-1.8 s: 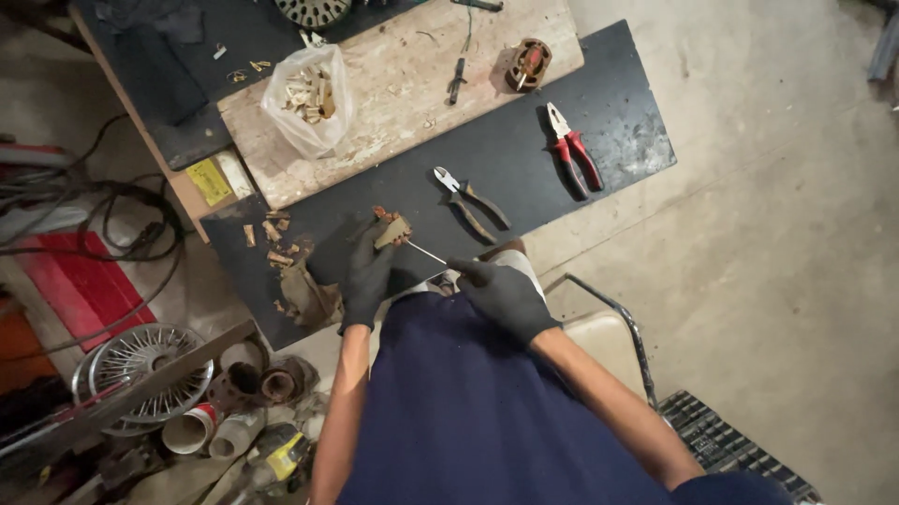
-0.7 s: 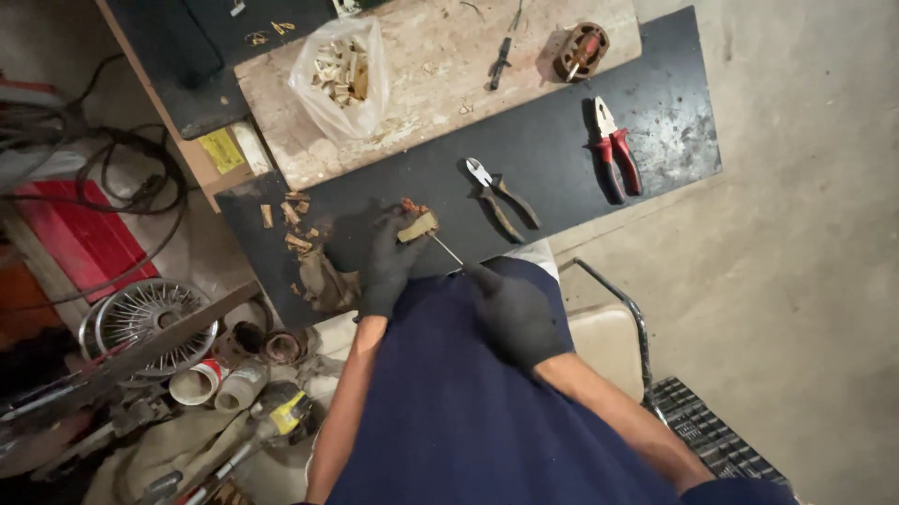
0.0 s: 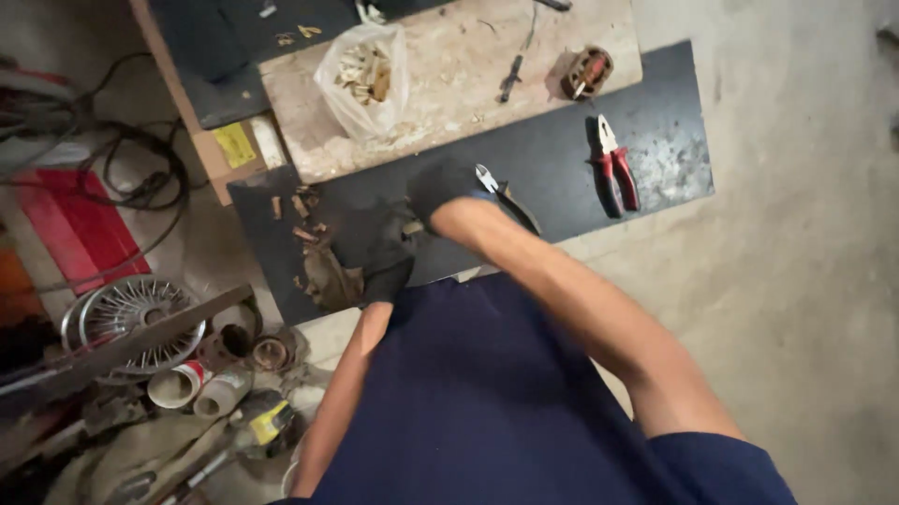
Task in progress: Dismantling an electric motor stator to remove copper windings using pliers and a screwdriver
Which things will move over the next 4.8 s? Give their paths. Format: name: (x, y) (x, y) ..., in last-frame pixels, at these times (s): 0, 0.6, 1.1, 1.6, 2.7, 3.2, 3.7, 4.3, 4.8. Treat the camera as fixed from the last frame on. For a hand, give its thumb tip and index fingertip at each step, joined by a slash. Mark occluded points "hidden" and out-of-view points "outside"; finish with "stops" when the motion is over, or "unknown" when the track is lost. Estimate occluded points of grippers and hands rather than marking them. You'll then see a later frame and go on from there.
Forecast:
small stator with copper windings: (410, 219) (433, 227) (430, 226) (426, 236) (423, 239) (420, 242) (423, 239) (425, 231) (428, 239)
red-handled screwdriver: (461, 259) (457, 257) (481, 283) (480, 279) (466, 264) (470, 271) (471, 258) (463, 239) (452, 253)
left hand: (420, 234)/(415, 217) (444, 227)/(424, 224) (436, 241)/(419, 229) (429, 258)/(411, 236) (441, 256)/(408, 225) (439, 257)/(406, 223) (445, 257)/(409, 227) (439, 235)/(427, 220) (450, 252)/(418, 228)
right hand: (436, 226)/(433, 214) (457, 298)/(447, 280) (486, 287)/(486, 298) (488, 302)/(485, 280) (471, 283)/(465, 271) (477, 288)/(472, 275) (487, 279)/(485, 262) (463, 237)/(468, 239) (457, 282)/(460, 269)

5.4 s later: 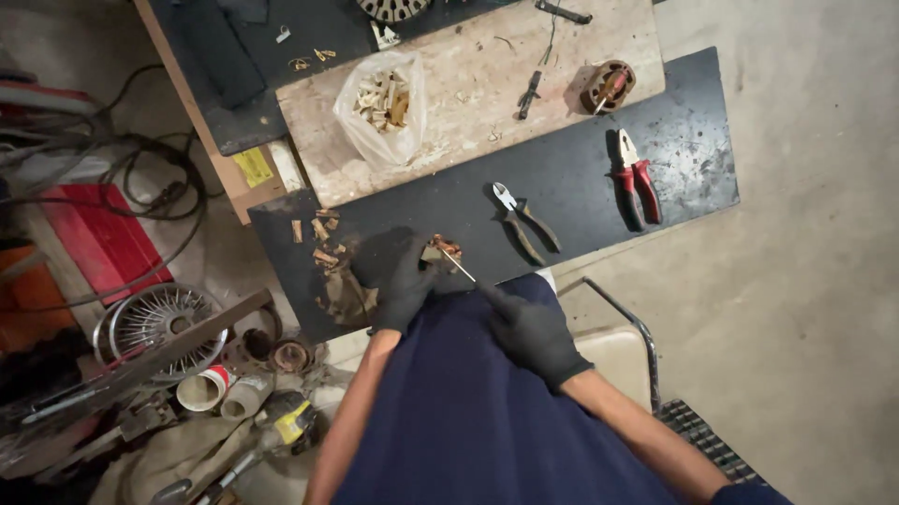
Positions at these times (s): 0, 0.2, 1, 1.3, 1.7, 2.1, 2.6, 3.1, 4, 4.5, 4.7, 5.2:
red-handled screwdriver: (475, 282) (473, 282) (483, 285) (496, 287) (497, 289) (499, 288) (488, 284) (475, 278) (482, 241) (473, 268) (485, 268) (452, 264)
left hand: (448, 261)/(436, 236) (446, 258)/(436, 240) (442, 251)/(440, 237) (445, 246)/(445, 247) (447, 254)/(442, 246) (439, 244)/(435, 227) (411, 230)/(414, 203) (416, 227)/(409, 220) (421, 237)/(410, 220) (414, 239)/(409, 224) (416, 240)/(405, 229) (436, 255)/(429, 244)
right hand: (490, 318)/(484, 289) (479, 314)/(481, 293) (496, 321)/(495, 292) (512, 316)/(502, 288) (512, 318)/(504, 291) (512, 312)/(504, 286) (504, 312)/(497, 283) (484, 313)/(478, 285) (488, 244)/(488, 238) (477, 285)/(476, 271) (498, 293)/(495, 274) (457, 272)/(452, 264)

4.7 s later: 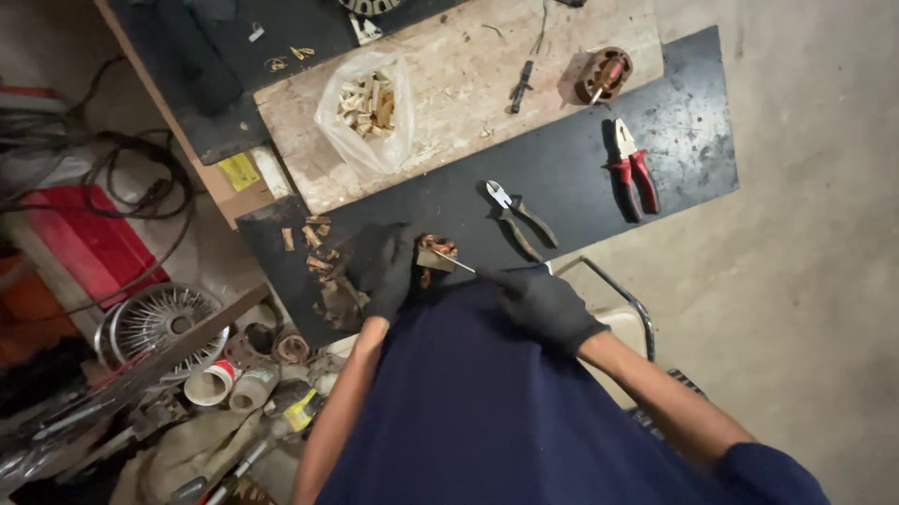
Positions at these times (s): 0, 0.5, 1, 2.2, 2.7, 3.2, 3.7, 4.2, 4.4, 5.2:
small stator with copper windings: (435, 255) (432, 254) (437, 255) (434, 255) (444, 257) (442, 255) (449, 263) (462, 255) (463, 252) (438, 249)
red-handled screwdriver: (478, 272) (444, 268) (461, 276) (473, 283) (499, 252) (503, 253) (566, 211) (569, 174) (577, 164) (578, 176)
left hand: (407, 236)/(395, 226) (428, 257)/(421, 244) (431, 261)/(421, 235) (433, 262)/(414, 236) (429, 241)/(418, 227) (445, 240)/(433, 241) (433, 248)/(417, 242) (486, 253)/(450, 231) (478, 258)/(447, 235) (445, 253)/(422, 219)
right hand: (492, 298)/(488, 277) (450, 278)/(444, 268) (480, 306)/(469, 273) (481, 294)/(470, 279) (508, 278)/(510, 255) (510, 276)/(517, 266) (569, 243)/(577, 229) (590, 205)/(587, 186) (594, 194)/(596, 184) (512, 210)/(522, 203)

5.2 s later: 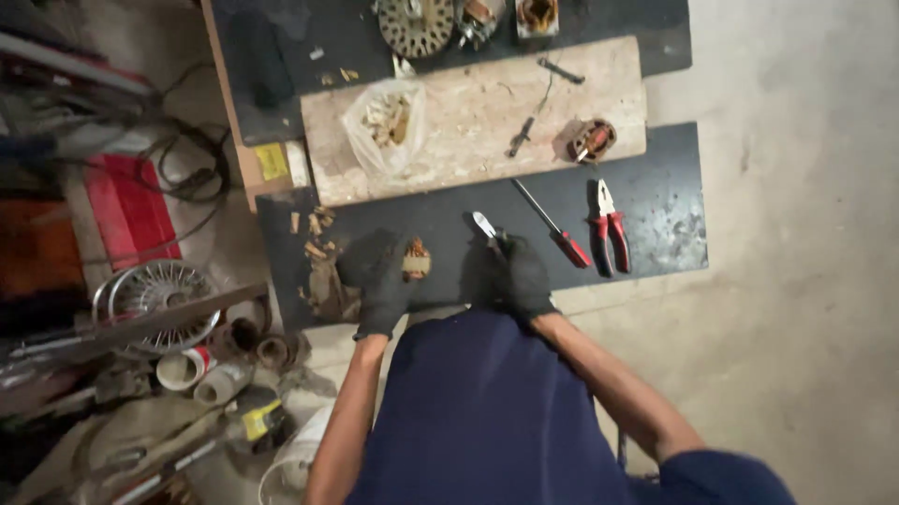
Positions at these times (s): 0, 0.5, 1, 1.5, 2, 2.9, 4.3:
diagonal cutters with dark olive handles: (499, 244) (503, 262) (460, 279) (459, 287) (454, 288) (462, 287) (454, 283)
right hand: (487, 237)/(499, 235) (494, 279)/(499, 270) (458, 285)/(454, 276) (454, 305)/(461, 282) (444, 291)/(451, 287) (485, 280)/(480, 290) (447, 287)/(459, 289)

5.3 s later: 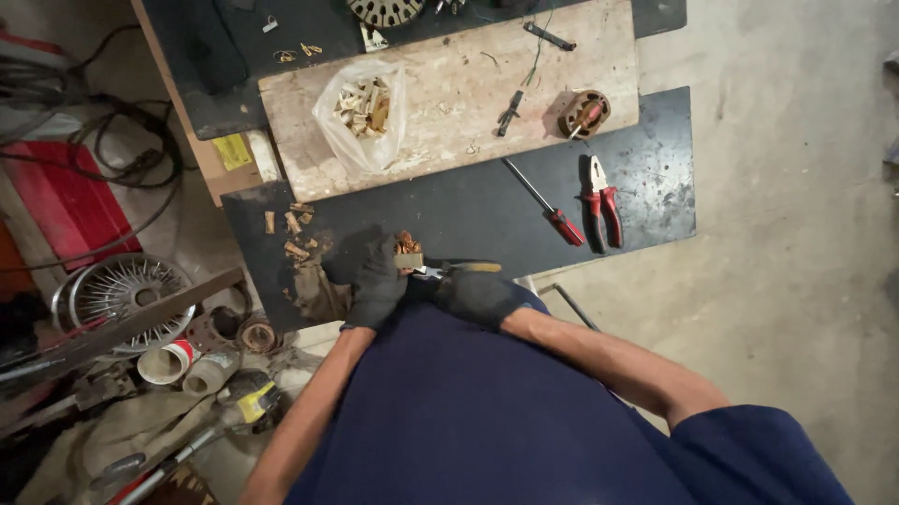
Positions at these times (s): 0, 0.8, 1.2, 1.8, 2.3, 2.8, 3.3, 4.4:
small stator with copper windings: (407, 255) (406, 254) (405, 256) (406, 250) (405, 252) (404, 253) (405, 256) (410, 237)
diagonal cutters with dark olive handles: (455, 275) (451, 278) (448, 283) (446, 284) (451, 278) (455, 278) (464, 266) (477, 267)
left hand: (418, 267)/(394, 235) (417, 260)/(389, 230) (411, 261)/(391, 237) (395, 240)/(380, 219) (414, 271)/(388, 238) (413, 259)/(386, 240) (418, 269)/(367, 257) (430, 253)/(392, 231)
right hand: (435, 281)/(446, 265) (419, 288)/(425, 271) (426, 287)/(430, 269) (421, 288)/(426, 283) (425, 298)/(443, 304) (444, 291)/(451, 274) (465, 271)/(463, 252) (478, 281)/(470, 256)

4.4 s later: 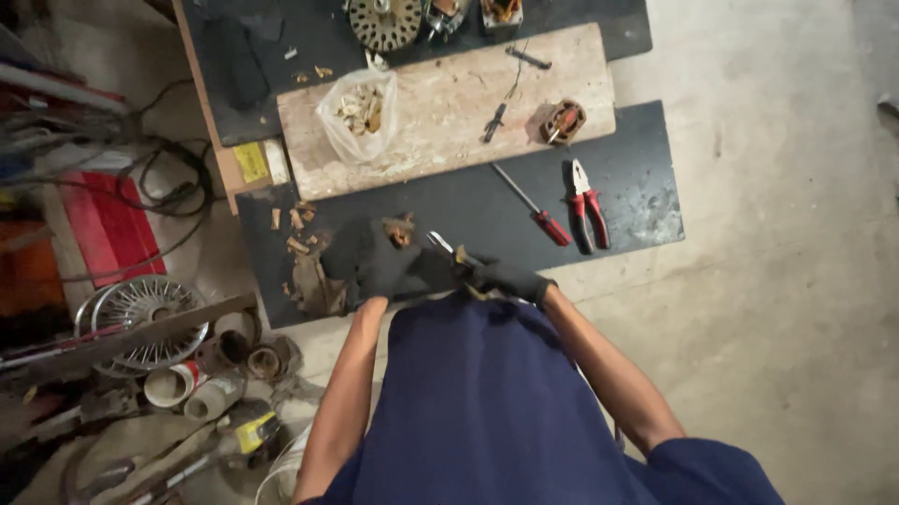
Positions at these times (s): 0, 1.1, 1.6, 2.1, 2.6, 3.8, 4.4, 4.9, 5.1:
small stator with copper windings: (399, 230) (399, 234) (402, 231) (412, 232) (398, 255) (401, 246) stops
diagonal cutters with dark olive handles: (464, 262) (449, 247) (447, 237) (444, 248) (444, 270) (447, 258) stops
left hand: (417, 245)/(383, 225) (420, 236)/(385, 227) (409, 222)/(367, 216) (417, 227)/(381, 218) (406, 274)/(380, 246) (380, 215)/(370, 224) (380, 215)/(384, 226) (399, 216)/(397, 233) (394, 214)/(394, 234)
right hand: (463, 272)/(459, 255) (447, 251)/(448, 257) (468, 263)/(454, 254) (440, 241)/(444, 258) (433, 276)/(446, 265) (447, 260)/(442, 244) (445, 275)/(434, 241) (446, 275)/(439, 239) (443, 277)/(435, 247)

